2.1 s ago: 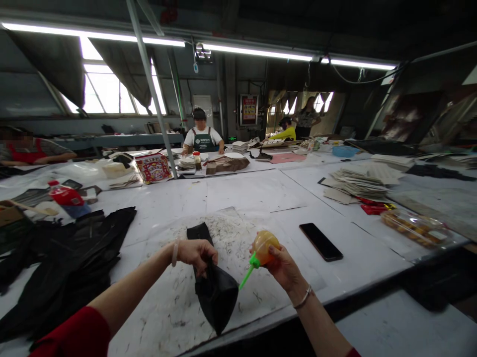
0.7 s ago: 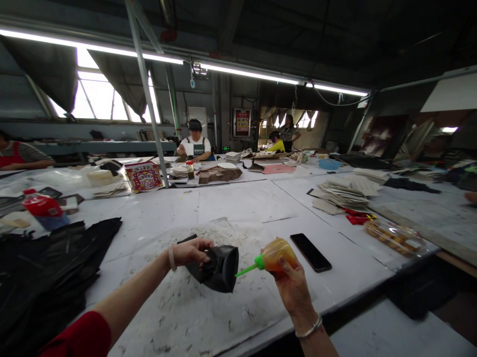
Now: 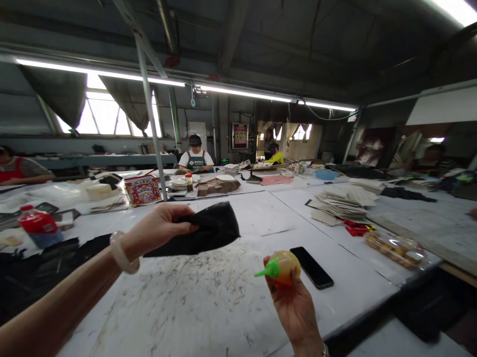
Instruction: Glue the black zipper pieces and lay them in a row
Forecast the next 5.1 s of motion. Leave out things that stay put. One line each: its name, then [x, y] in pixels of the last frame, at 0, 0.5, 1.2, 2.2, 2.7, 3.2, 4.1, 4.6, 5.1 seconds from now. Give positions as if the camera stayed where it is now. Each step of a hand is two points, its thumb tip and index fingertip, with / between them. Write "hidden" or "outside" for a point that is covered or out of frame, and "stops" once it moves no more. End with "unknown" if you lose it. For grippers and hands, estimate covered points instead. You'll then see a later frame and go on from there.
amber glue bottle with green nozzle: [282, 268] [290, 255] [286, 253] [280, 258] [269, 266] [265, 291] [263, 288] stops
bundle of long black zipper pieces: [198, 233] [208, 289] [209, 285] [206, 297] [203, 299] [199, 295] [194, 290] [209, 295] [211, 305]
left hand: [201, 229]/[198, 228] [215, 259]/[203, 261] [216, 257]/[205, 260] [219, 254]/[209, 258] [218, 250]/[207, 255] unknown
right hand: [292, 264]/[283, 255] [297, 250]/[290, 247] [290, 248]/[289, 245] [282, 256]/[290, 244] [274, 260]/[273, 254] [277, 278]/[259, 281] [255, 289]/[264, 278] outside/[207, 338] outside

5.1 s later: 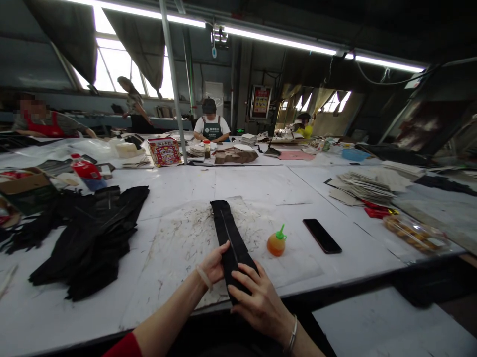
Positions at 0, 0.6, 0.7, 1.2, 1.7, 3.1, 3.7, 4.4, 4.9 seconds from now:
amber glue bottle with green nozzle: [277, 244] [277, 244] [277, 244] [277, 244] [277, 244] [277, 244] [277, 244] [320, 244] [294, 247]
bundle of long black zipper pieces: [233, 248] [234, 251] [235, 250] [238, 250] [242, 243] [230, 254] [230, 259] [230, 243] [229, 263]
left hand: [231, 242]/[244, 249] [233, 251]/[245, 259] [233, 251]/[245, 260] [248, 267]/[249, 262] [255, 263]/[259, 258] [234, 275]/[222, 274] [237, 288]/[243, 267] [237, 286]/[237, 270] [232, 274]/[235, 265]
right hand: [231, 309]/[227, 289] [246, 273]/[247, 275] [237, 283]/[242, 277] [255, 270]/[254, 274] [264, 274]/[276, 268] [235, 274]/[236, 267] [278, 249]/[287, 240] [330, 243]/[312, 237] [298, 243]/[295, 233]

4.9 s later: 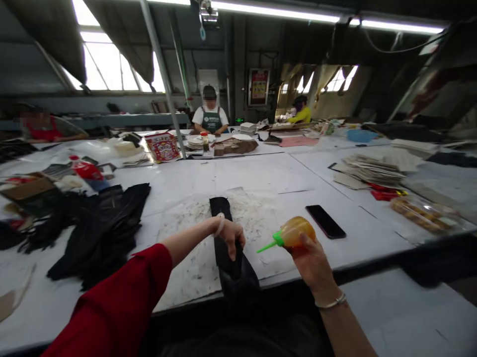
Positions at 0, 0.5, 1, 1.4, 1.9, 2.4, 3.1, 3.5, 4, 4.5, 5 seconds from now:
amber glue bottle with green nozzle: [295, 234] [274, 229] [264, 223] [261, 219] [263, 221] [269, 224] [280, 228] [297, 226] [306, 222] [312, 223] [316, 226]
bundle of long black zipper pieces: [230, 253] [227, 254] [227, 253] [228, 255] [228, 253] [226, 250] [227, 249] [235, 239] [238, 232] [240, 229] [243, 225]
left hand: [234, 263]/[237, 254] [229, 261]/[236, 256] [230, 261]/[238, 256] [230, 263]/[239, 257] [227, 261]/[234, 255] [224, 258]/[231, 251] [222, 250]/[227, 242] [231, 237]/[231, 228] [235, 228]/[232, 221] [237, 225]/[234, 219] [240, 219]/[239, 216]
right hand: [299, 230]/[296, 220] [272, 233]/[278, 211] [260, 230]/[265, 205] [258, 226]/[261, 204] [261, 224]/[262, 206] [271, 226]/[268, 209] [283, 228]/[276, 219] [303, 222]/[296, 218] [312, 218]/[307, 213] [319, 221]/[313, 213] [322, 225]/[318, 212]

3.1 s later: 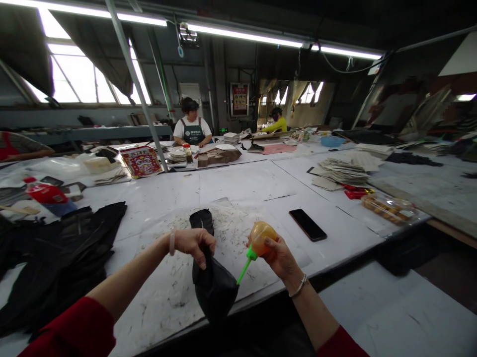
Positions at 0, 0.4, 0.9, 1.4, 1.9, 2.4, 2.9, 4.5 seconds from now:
amber glue bottle with green nozzle: [262, 239] [278, 235] [285, 229] [291, 230] [294, 233] [293, 236] [307, 222] [308, 220]
bundle of long black zipper pieces: [209, 268] [217, 256] [221, 247] [222, 244] [225, 240] [226, 231] [203, 224] [229, 241]
left hand: [203, 270]/[209, 260] [212, 254]/[213, 245] [217, 244]/[214, 237] [219, 240]/[217, 234] [221, 234]/[221, 230] [224, 226]/[225, 224] [222, 200]/[214, 207] [242, 208]/[233, 215]
right hand: [264, 239]/[258, 230] [282, 230]/[277, 226] [290, 226]/[286, 221] [295, 228]/[291, 220] [298, 232]/[295, 219] [297, 236]/[292, 226] [316, 220]/[305, 214] [311, 218]/[320, 211]

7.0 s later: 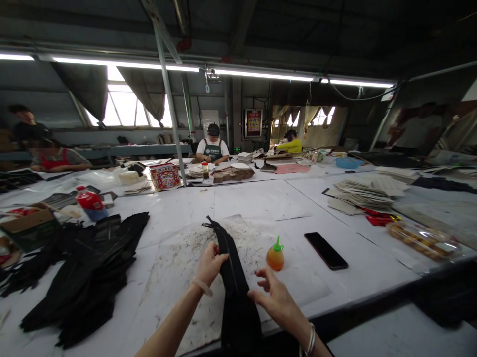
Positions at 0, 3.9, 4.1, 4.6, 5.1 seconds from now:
bundle of black zipper pieces with white mark: hidden [204, 263] [220, 265] stops
right hand: [253, 291]/[257, 278] [243, 291]/[249, 271] [232, 287]/[240, 267] [235, 316]/[226, 302] [242, 280]/[241, 290]

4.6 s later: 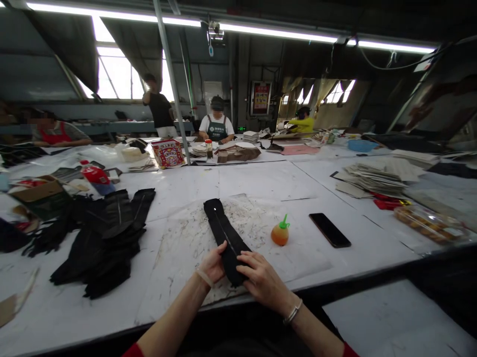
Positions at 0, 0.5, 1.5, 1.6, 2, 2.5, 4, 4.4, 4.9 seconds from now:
amber glue bottle with green nozzle: [280, 234] [280, 234] [280, 234] [280, 234] [280, 234] [280, 234] [268, 224] [260, 221] [257, 216]
bundle of black zipper pieces with white mark: [227, 240] [230, 239] [230, 246] [230, 246] [230, 248] [230, 251] [226, 257] stops
left hand: [229, 242]/[239, 247] [238, 248]/[243, 248] [240, 259]/[241, 261] [238, 259]/[240, 260] [241, 268]/[235, 275] [237, 275]/[246, 253] [230, 262]/[232, 254] stops
right hand: [242, 281]/[234, 269] [249, 252]/[248, 260] [243, 276]/[235, 278] [241, 268]/[238, 272] [235, 265]/[239, 255] [251, 250]/[255, 254] [268, 224]/[269, 207] [259, 225]/[259, 204] [256, 220]/[253, 202]

